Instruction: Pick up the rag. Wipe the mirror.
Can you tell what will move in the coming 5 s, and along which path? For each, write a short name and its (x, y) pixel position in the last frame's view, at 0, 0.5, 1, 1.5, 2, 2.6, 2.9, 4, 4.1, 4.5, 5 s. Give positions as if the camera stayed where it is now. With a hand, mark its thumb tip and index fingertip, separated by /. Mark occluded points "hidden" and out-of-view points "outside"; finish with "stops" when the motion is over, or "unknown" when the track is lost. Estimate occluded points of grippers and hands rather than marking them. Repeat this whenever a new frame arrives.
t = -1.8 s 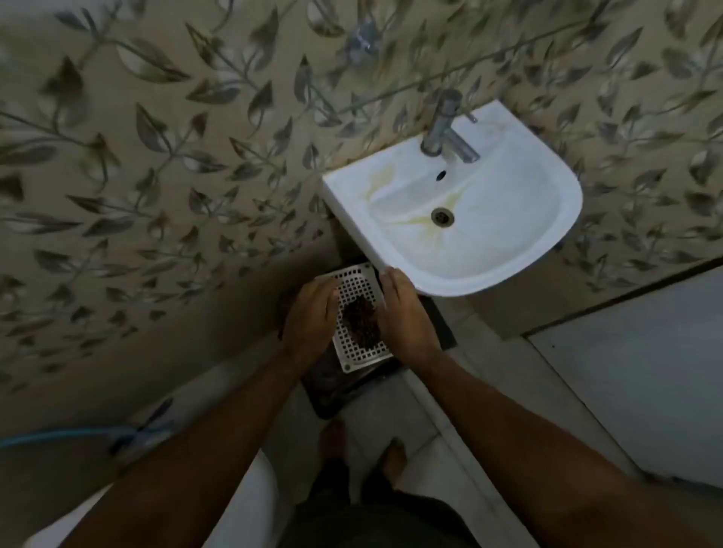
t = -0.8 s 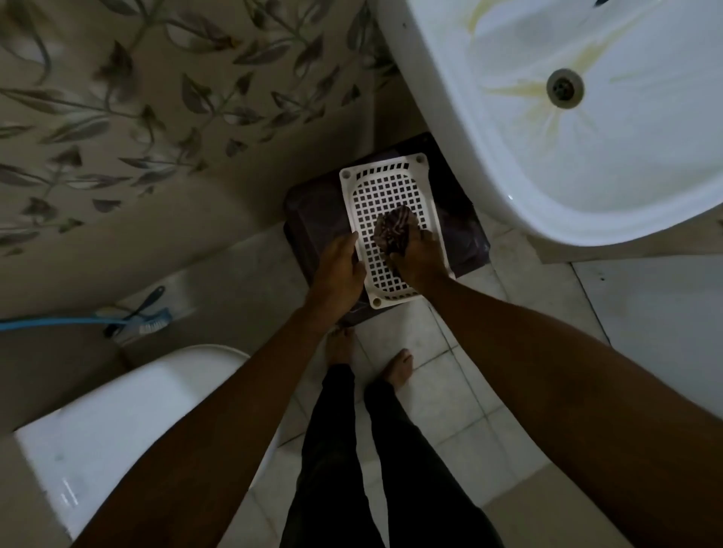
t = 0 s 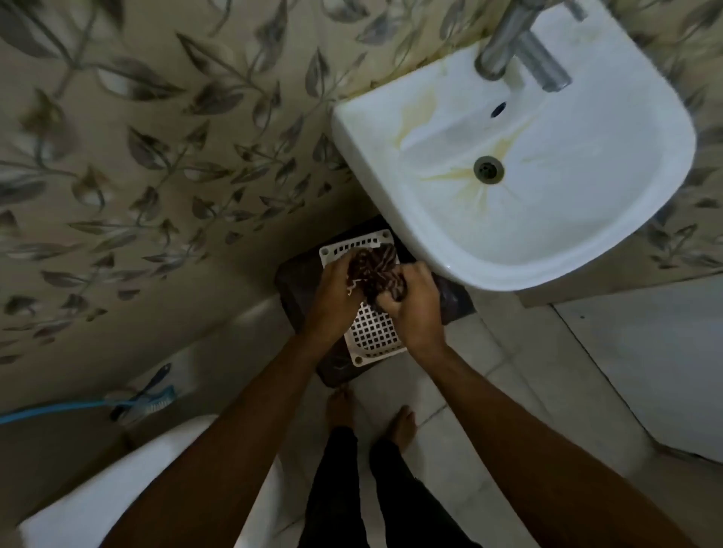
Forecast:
brown checked rag: (376, 275) (445, 146) outside hidden hidden hidden hidden hidden hidden hidden hidden
left hand: (363, 284)/(357, 251) (421, 174)/(409, 135) unknown
right hand: (383, 293)/(390, 282) (453, 171)/(467, 173) unknown

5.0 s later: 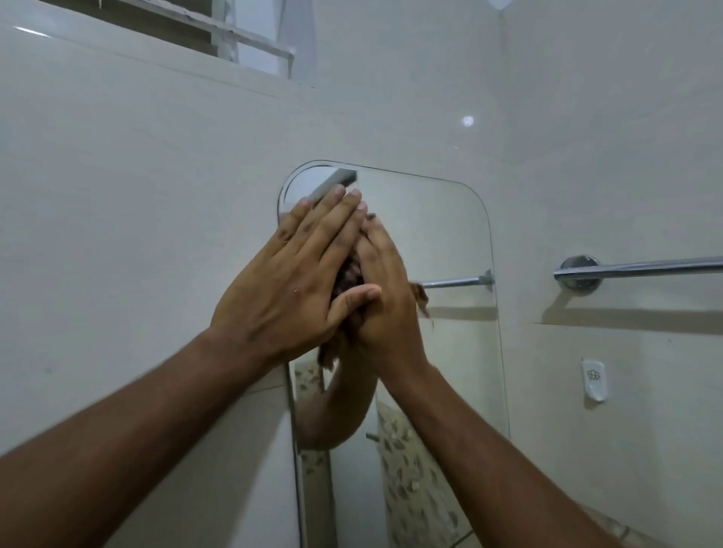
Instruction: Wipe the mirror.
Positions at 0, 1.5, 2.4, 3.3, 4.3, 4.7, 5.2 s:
brown checked rag: (349, 282) (432, 217) (443, 225) (416, 257) (345, 258) (320, 232) (330, 303)
left hand: (374, 282)/(354, 200) (381, 251)/(384, 197) (378, 252)/(384, 203) (378, 249)/(380, 201) (308, 241)/(307, 197) (300, 240)/(289, 192) (307, 263)/(307, 218)
right hand: (341, 269)/(354, 226) (438, 222)/(449, 182) (454, 233)/(461, 193) (421, 256)/(433, 214) (344, 256)/(340, 213) (310, 233)/(311, 191) (319, 279)/(324, 238)

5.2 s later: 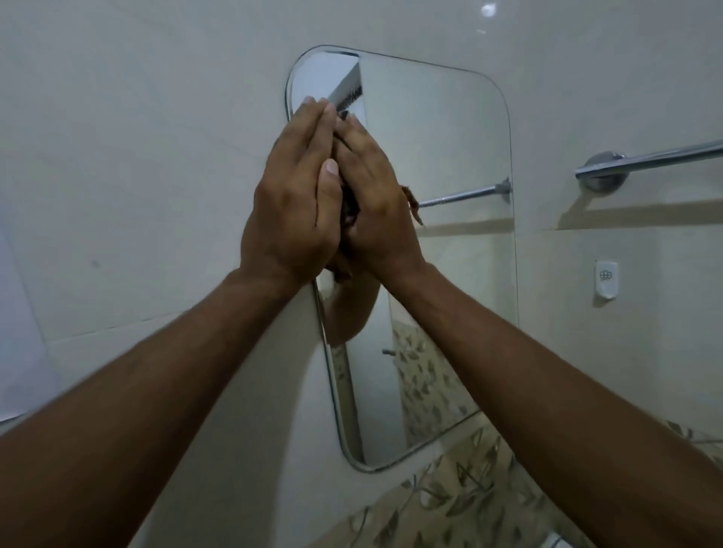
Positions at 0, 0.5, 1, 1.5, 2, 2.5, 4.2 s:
brown checked rag: (348, 206) (379, 255) (406, 226) (444, 206) (437, 221) (409, 216) (349, 382)
left hand: (325, 157)/(320, 111) (381, 215)/(395, 172) (401, 222)/(395, 169) (391, 213)/(393, 159) (393, 216)/(395, 159) (395, 214)/(394, 156) (356, 267)/(367, 221)
right hand: (336, 181)/(338, 137) (352, 218)/(374, 178) (410, 213)/(419, 176) (446, 199)/(463, 162) (431, 216)/(449, 176) (385, 225)/(417, 173) (361, 351)/(347, 303)

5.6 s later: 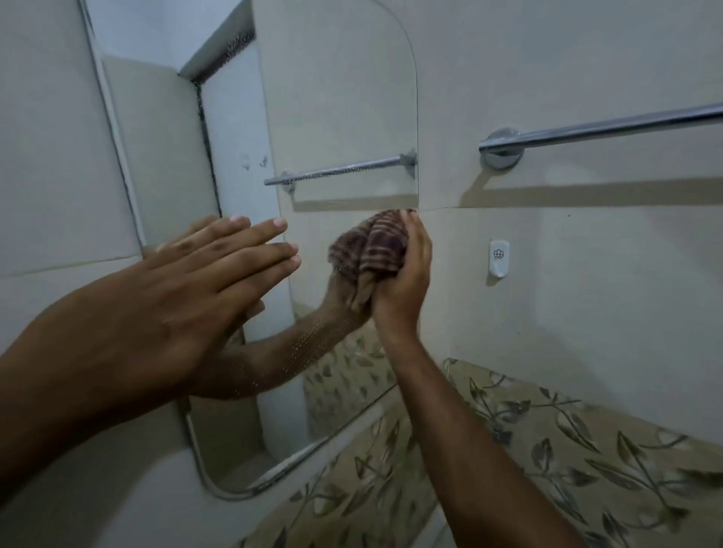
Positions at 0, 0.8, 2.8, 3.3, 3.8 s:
brown checked rag: (378, 251) (253, 417) hidden (255, 429) (244, 399)
left hand: (247, 301)/(289, 256) (260, 290)/(292, 248) unknown
right hand: (383, 254)/(407, 215) (239, 419)/(272, 356) unknown

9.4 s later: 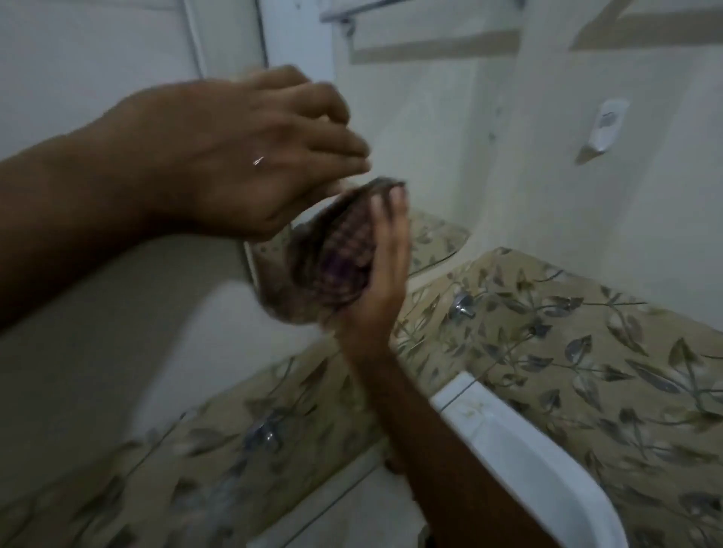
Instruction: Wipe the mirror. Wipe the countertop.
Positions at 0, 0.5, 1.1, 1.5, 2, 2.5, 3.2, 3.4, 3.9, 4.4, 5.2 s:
brown checked rag: (348, 245) (349, 237) (357, 328) (346, 345) (256, 448) (235, 479) outside (202, 527) (208, 497) (227, 491) (263, 492)
left hand: (348, 178)/(371, 149) (353, 180)/(376, 130) (326, 257)/(326, 212) (226, 382)/(240, 341) (189, 468)/(186, 487) (132, 468)/(132, 453) (163, 496)/(192, 479) (142, 544)/(153, 487) (141, 546)/(156, 494) (141, 535)/(157, 510) outside/(130, 518)
right hand: (338, 239)/(382, 202) (335, 232)/(367, 199) (372, 302)/(370, 265) (355, 309)/(336, 288) (277, 398)/(273, 426) (298, 389)/(267, 399) outside/(196, 475) (182, 545)/(218, 457) (196, 506)/(226, 443) (223, 520)/(235, 445) (279, 509)/(272, 455)

